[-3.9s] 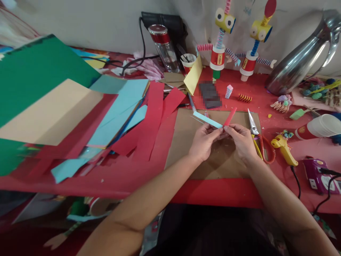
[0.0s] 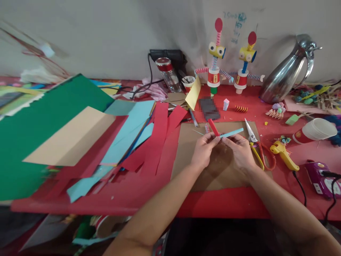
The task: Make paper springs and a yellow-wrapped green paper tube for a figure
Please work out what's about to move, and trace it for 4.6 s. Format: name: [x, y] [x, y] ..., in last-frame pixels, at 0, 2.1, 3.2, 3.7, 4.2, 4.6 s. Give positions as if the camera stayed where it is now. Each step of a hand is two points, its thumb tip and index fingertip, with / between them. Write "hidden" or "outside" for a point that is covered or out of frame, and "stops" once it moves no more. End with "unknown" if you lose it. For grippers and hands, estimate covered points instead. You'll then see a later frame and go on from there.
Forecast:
red and light blue folded paper strips: [220, 135] [197, 143] [221, 135] [223, 137] stops
left hand: [222, 137]/[220, 135] [202, 134]/[205, 147] [223, 138]/[218, 137] [224, 137]/[220, 138] [224, 139]/[220, 140] [222, 141]/[218, 140]

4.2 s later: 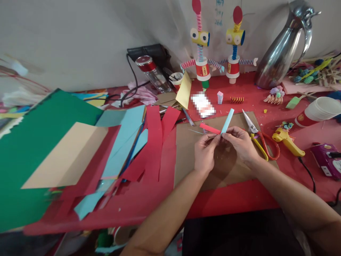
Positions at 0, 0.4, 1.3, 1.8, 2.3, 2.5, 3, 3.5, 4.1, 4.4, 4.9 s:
red and light blue folded paper strips: [222, 132] [221, 134] [223, 134] [219, 131] [219, 132] [219, 132] [214, 133] [218, 132] [221, 134] [221, 135] [224, 135]
right hand: [219, 134]/[224, 135] [220, 137]/[225, 135] [220, 135]/[221, 133] [219, 135]/[219, 127] [219, 135]/[222, 135] [219, 135]/[220, 135] [216, 141]/[216, 133] [220, 135]/[220, 135] [221, 133]/[224, 133] [220, 135]/[224, 134] [219, 137]/[224, 134]

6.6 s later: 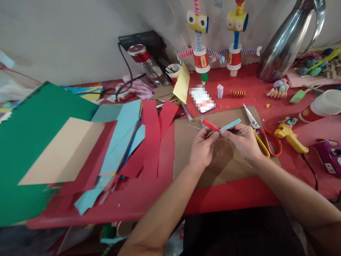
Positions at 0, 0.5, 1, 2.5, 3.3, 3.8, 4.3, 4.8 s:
right hand: [219, 131]/[222, 133] [224, 123]/[226, 131] [220, 132]/[220, 125] [220, 134]/[215, 135] [217, 133]/[216, 131] [220, 131]/[222, 131] [219, 133]/[222, 132] [219, 134]/[222, 131]

